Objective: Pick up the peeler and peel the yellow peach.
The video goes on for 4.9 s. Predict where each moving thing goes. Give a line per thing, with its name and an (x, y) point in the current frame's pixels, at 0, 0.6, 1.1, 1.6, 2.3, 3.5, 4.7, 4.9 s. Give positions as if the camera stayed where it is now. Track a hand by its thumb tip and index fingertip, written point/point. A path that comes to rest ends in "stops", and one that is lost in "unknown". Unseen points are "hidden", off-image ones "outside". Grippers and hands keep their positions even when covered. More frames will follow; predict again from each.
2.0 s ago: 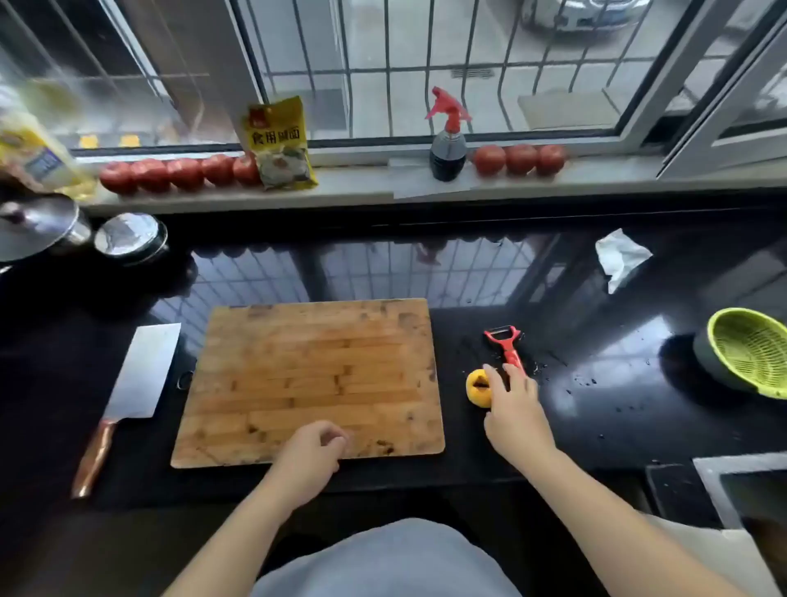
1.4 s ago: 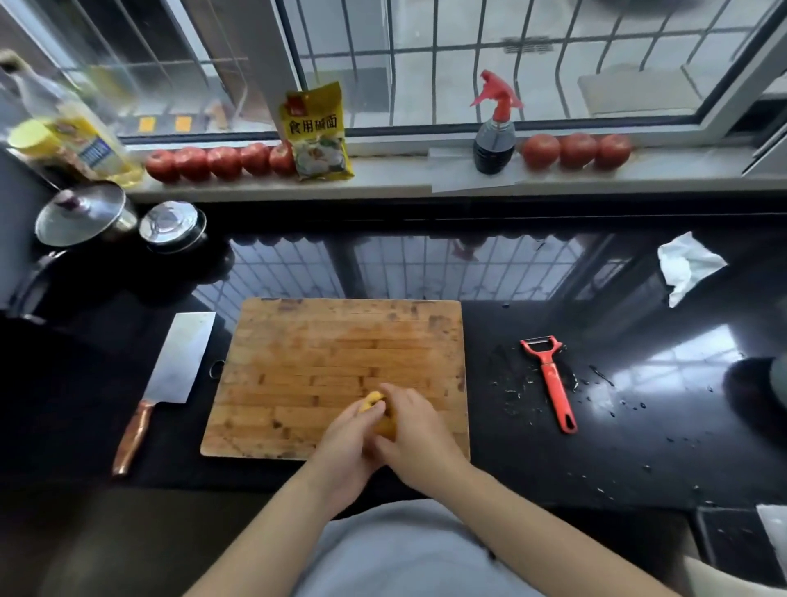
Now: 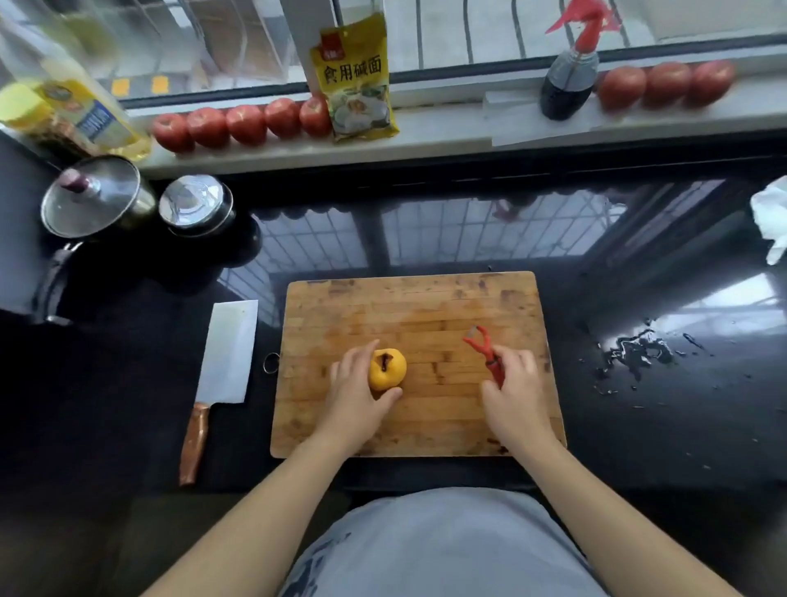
yellow peach: (386, 368) (350, 387) (367, 376) (367, 383) (357, 385) (366, 382) (370, 376) (364, 377)
red Y-shaped peeler: (493, 362) (423, 391) (397, 372) (398, 376) (401, 362) (474, 340) (453, 345) (473, 338)
left hand: (398, 385)/(375, 338) (342, 401)/(366, 364) (368, 359)/(379, 351) (368, 369)/(374, 348) (326, 344)/(371, 359) (364, 373)/(383, 353) (353, 354)/(371, 358) (351, 355)/(371, 369)
right hand: (489, 379)/(479, 349) (432, 374)/(442, 403) (398, 358)/(417, 378) (395, 363)/(415, 381) (400, 353)/(422, 370) (459, 314)/(469, 337) (433, 335)/(453, 352) (452, 316)/(466, 339)

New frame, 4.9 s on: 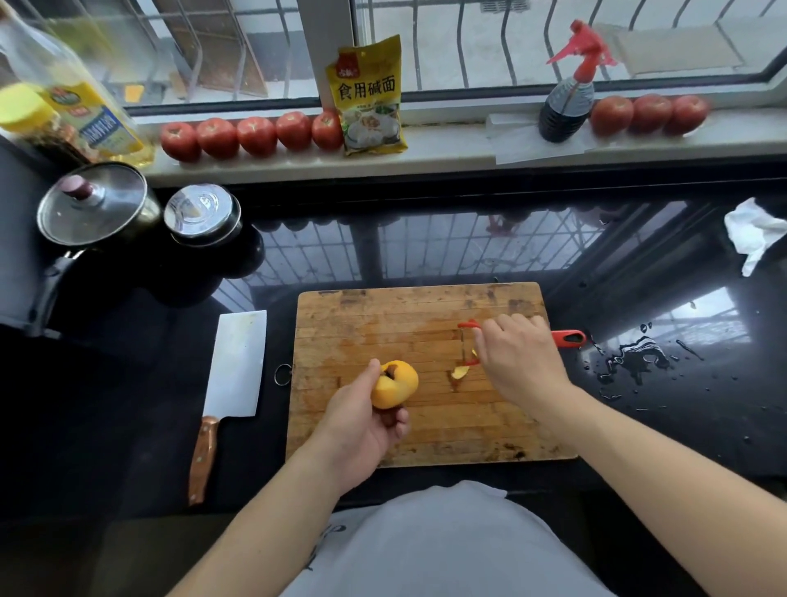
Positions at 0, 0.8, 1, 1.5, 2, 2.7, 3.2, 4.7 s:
yellow peach: (393, 384) (412, 388) (402, 384) (407, 379) (405, 381) (403, 390) (407, 391) (407, 397)
red Y-shaped peeler: (513, 342) (487, 365) (474, 365) (472, 371) (509, 350) (505, 339) (463, 368) (462, 375)
left hand: (382, 362)/(399, 377) (400, 371)/(416, 388) (401, 362)/(418, 376) (401, 360)/(413, 363) (401, 360)/(415, 376) (393, 373)/(401, 384) (390, 355)/(406, 371) (400, 350)/(429, 374)
right hand: (477, 323)/(489, 345) (454, 349)/(471, 370) (444, 344)/(462, 370) (436, 354)/(456, 378) (473, 327)/(485, 348) (467, 329)/(484, 344) (430, 356)/(453, 376) (427, 371)/(453, 384)

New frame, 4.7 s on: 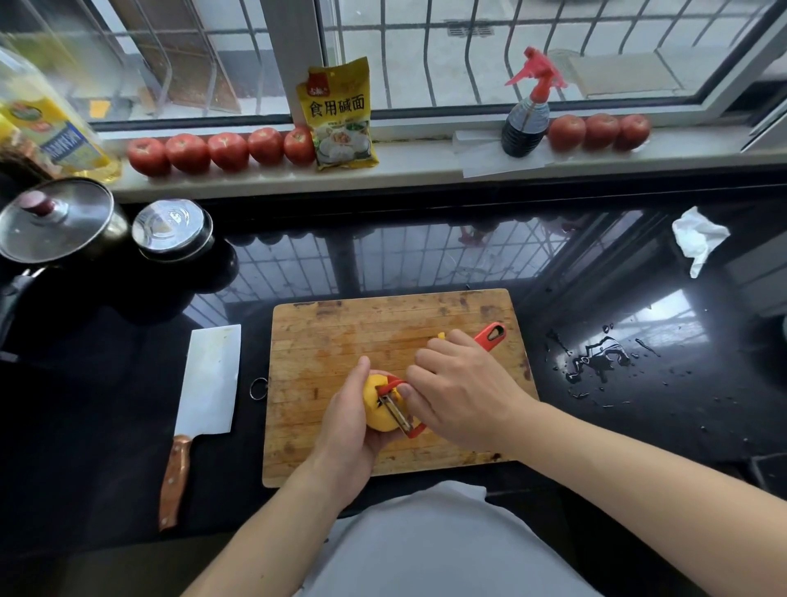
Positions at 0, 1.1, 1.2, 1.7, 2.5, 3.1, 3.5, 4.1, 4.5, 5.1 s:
yellow peach: (382, 402) (377, 397) (377, 395) (384, 402) (387, 394) (379, 387) (389, 391) (384, 388) (385, 386) (393, 386)
red Y-shaped peeler: (434, 378) (464, 366) (443, 384) (450, 378) (443, 372) (490, 355) (450, 371) (494, 340) (451, 369) (482, 353)
left hand: (374, 357)/(403, 379) (361, 367)/(381, 381) (364, 365)/(391, 380) (374, 373)/(389, 388) (383, 375)/(408, 373) (374, 375)/(398, 382) (379, 374)/(398, 387) (379, 368)/(407, 391) (382, 371)/(410, 396) (394, 362)/(413, 367)
right hand: (401, 376)/(426, 388) (436, 343)/(451, 373) (417, 361)/(433, 389) (416, 363)/(436, 383) (411, 360)/(431, 378) (460, 335)/(473, 363) (420, 355)/(440, 377) (460, 323)/(474, 346) (423, 344)/(438, 371) (455, 334)/(467, 359)

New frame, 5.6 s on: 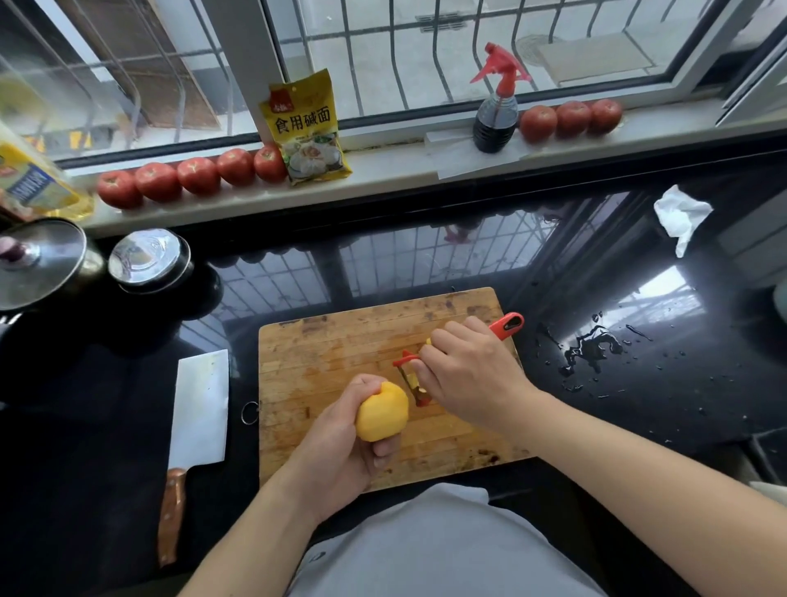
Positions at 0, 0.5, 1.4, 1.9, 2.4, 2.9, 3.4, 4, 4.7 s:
yellow peach: (382, 411) (385, 409) (383, 405) (372, 403) (378, 401) (374, 404) (373, 403) (364, 397) (374, 397)
red Y-shaped peeler: (451, 357) (502, 340) (489, 327) (483, 348) (431, 376) (477, 334) (431, 381) (491, 362) (428, 375)
left hand: (384, 384)/(393, 391) (380, 407)/(398, 376) (373, 388)/(391, 380) (356, 367)/(386, 376) (362, 365)/(393, 383) (356, 370)/(387, 386) (359, 370)/(388, 376) (343, 369)/(373, 368) (353, 371)/(384, 368)
right hand: (417, 353)/(439, 366) (473, 348)/(475, 345) (451, 322)/(469, 331) (445, 333)/(459, 352) (395, 364)/(418, 381) (443, 319)/(456, 339) (388, 365)/(410, 386) (458, 341)/(469, 358) (389, 362)/(411, 380)

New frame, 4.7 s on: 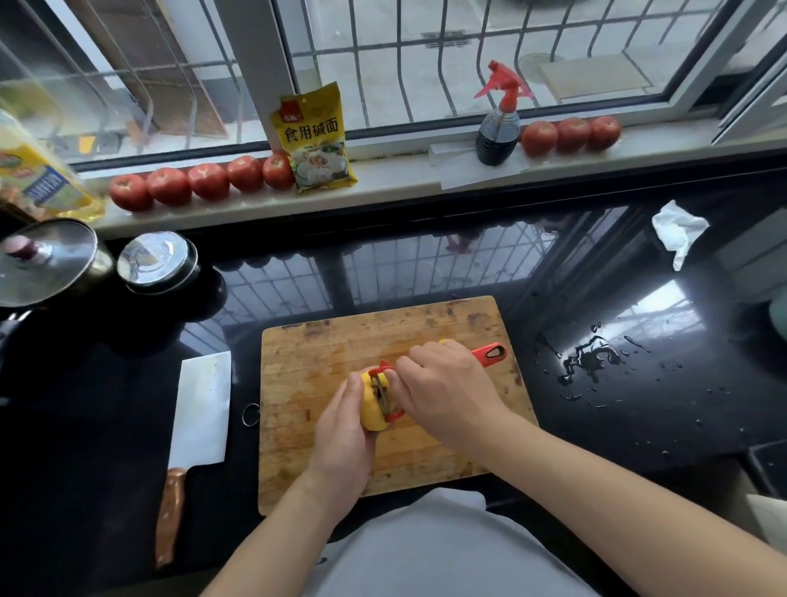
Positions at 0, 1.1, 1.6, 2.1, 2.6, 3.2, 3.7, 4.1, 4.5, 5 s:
yellow peach: (375, 399) (378, 418) (372, 420) (374, 407) (374, 415) (384, 412) (380, 403) stops
red Y-shaped peeler: (429, 378) (425, 380) (459, 359) (444, 388) (481, 367) (480, 364) (445, 383) (499, 363) (438, 373) (479, 354)
left hand: (356, 373)/(386, 371) (361, 379)/(391, 395) (356, 384)/(385, 400) (365, 381)/(391, 380) (363, 386)/(389, 389) (369, 384)/(387, 382) (376, 385)/(382, 374) (360, 374)/(389, 361) (373, 368)/(399, 375) (376, 373)/(391, 374)
right hand: (391, 364)/(412, 383) (388, 402)/(389, 388) (441, 354)/(442, 371) (426, 387)/(422, 389) (474, 387)/(456, 360) (471, 374)/(458, 364) (428, 386)/(422, 380) (486, 381)/(473, 356) (427, 374)/(418, 375) (460, 358)/(452, 350)

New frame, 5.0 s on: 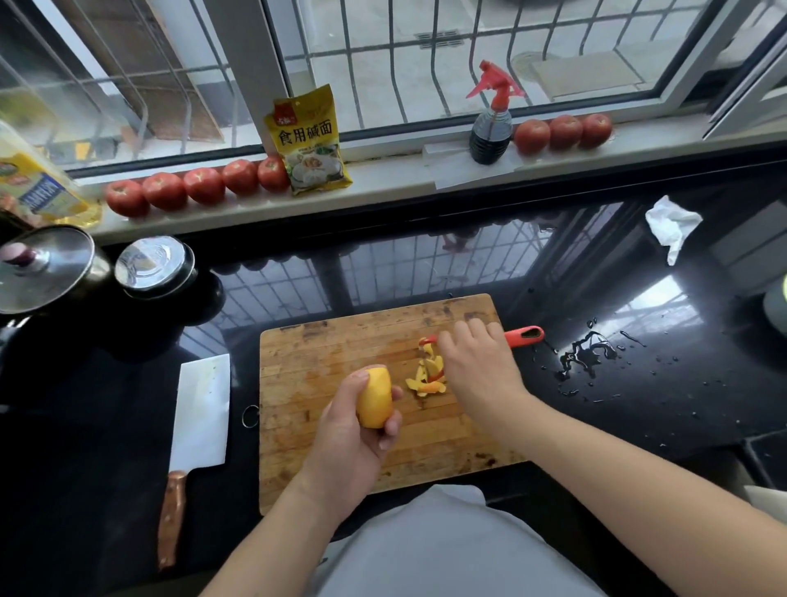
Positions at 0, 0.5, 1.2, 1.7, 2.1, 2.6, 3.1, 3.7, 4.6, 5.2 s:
red Y-shaped peeler: (475, 351) (443, 373) (471, 350) (478, 368) (425, 368) (488, 348) (428, 367) (488, 343) (441, 371) (487, 354)
left hand: (372, 371)/(388, 372) (362, 375)/(395, 389) (354, 359)/(373, 370) (360, 380)/(372, 386) (368, 374)/(388, 384) (373, 371)/(393, 379) (379, 375)/(407, 385) (382, 373)/(410, 393) (378, 360)/(412, 382) (359, 361)/(391, 392)
right hand: (456, 356)/(449, 348) (429, 373)/(423, 373) (464, 363)/(451, 344) (463, 370)/(452, 365) (418, 366)/(412, 373) (475, 365)/(463, 343) (420, 369)/(411, 368) (476, 355)/(464, 339) (430, 367)/(425, 374) (471, 368)/(463, 354)

